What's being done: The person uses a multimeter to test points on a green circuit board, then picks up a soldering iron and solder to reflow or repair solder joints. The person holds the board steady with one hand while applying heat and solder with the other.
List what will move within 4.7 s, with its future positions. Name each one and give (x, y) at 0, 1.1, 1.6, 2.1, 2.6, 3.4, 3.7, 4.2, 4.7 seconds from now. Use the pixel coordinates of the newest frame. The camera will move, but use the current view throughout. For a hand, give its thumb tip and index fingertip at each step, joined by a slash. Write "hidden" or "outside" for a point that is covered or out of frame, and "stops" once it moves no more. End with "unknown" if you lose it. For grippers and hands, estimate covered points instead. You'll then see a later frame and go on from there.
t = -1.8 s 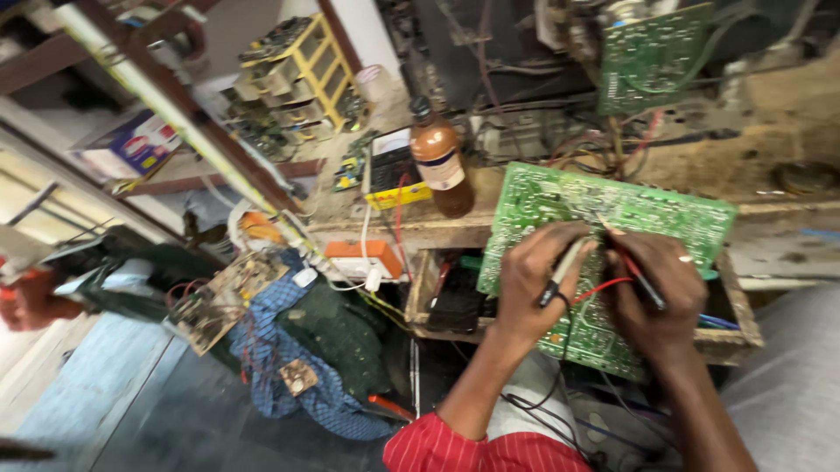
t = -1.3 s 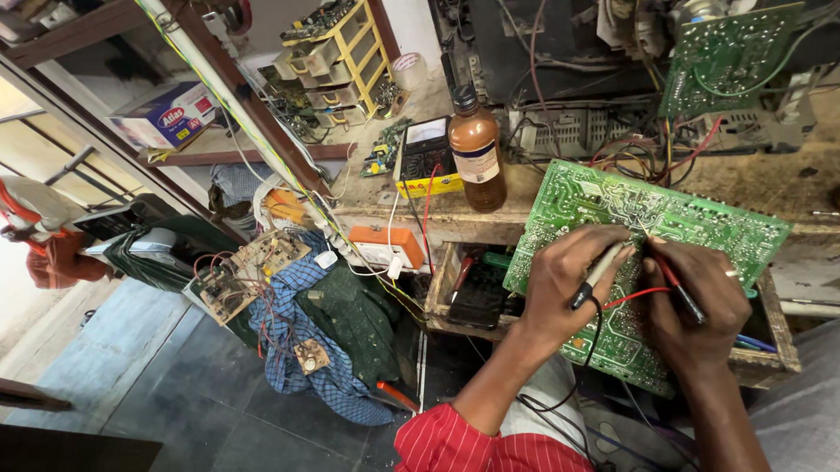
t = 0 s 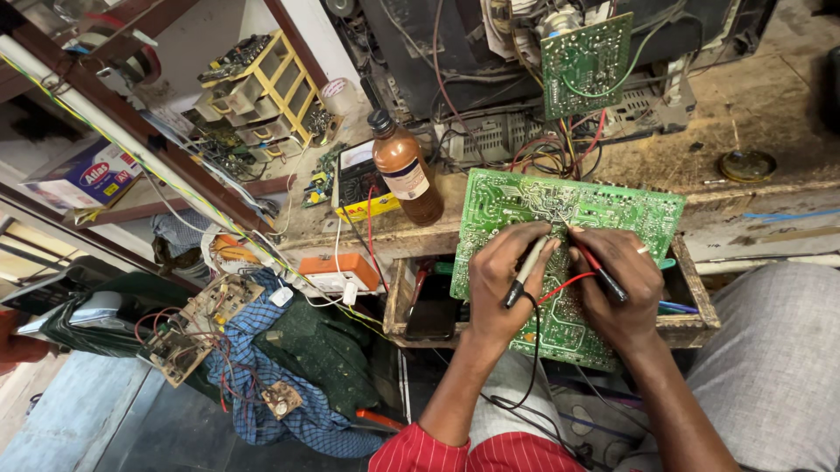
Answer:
white multimeter probe with black lead: (526, 270) (520, 273) (521, 271) (522, 269) (466, 280) (355, 189) (353, 215) (513, 275) (523, 269)
left hand: (552, 244)/(547, 226) (544, 252)/(538, 233) (543, 248)/(538, 235) (544, 247)/(538, 232) (484, 247)/(489, 236) (358, 181)/(363, 178) (357, 186)/(347, 177) (545, 250)/(538, 232) (554, 246)/(547, 231)

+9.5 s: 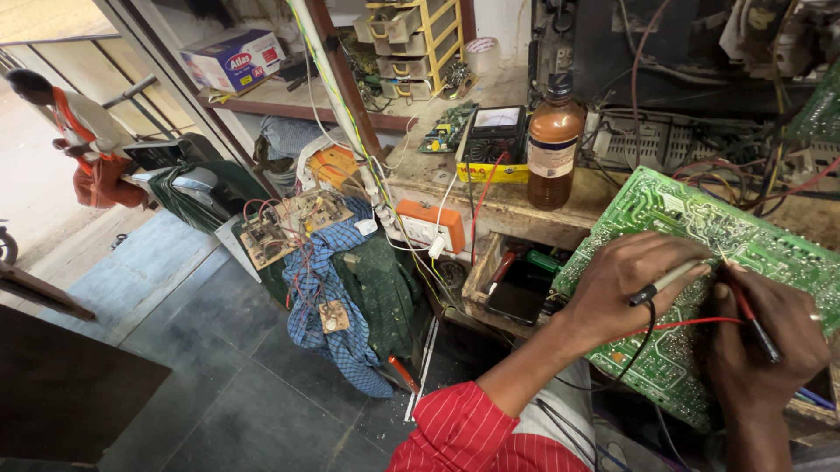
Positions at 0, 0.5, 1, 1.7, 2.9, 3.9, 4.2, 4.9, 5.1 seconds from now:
left hand: (699, 276)/(698, 258) (698, 278)/(699, 259) (705, 266)/(707, 245) (711, 266)/(713, 246) (704, 268)/(700, 250) (705, 271)/(703, 251) (707, 271)/(703, 252) (703, 269)/(699, 251) (705, 264)/(704, 246)

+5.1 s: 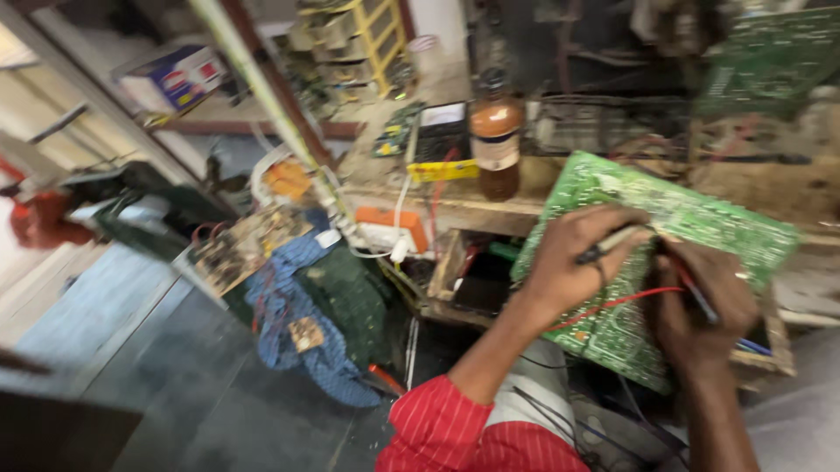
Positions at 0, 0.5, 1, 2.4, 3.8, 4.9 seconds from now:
white multimeter probe with black lead: (608, 244) (610, 250) (612, 252) (621, 247) (624, 284) (623, 286)
red multimeter probe: (690, 286) (696, 287) (696, 287) (707, 282) (714, 283) (717, 280)
left hand: (646, 237)/(643, 220) (650, 243)/(650, 224) (653, 246)/(656, 224) (655, 247)/(652, 232) (657, 254)/(658, 238) (655, 259)/(661, 238)
right hand: (667, 259)/(673, 247) (674, 257)/(685, 242) (675, 258)/(684, 241) (684, 277)/(683, 258) (677, 258)/(690, 246) (681, 258)/(690, 247)

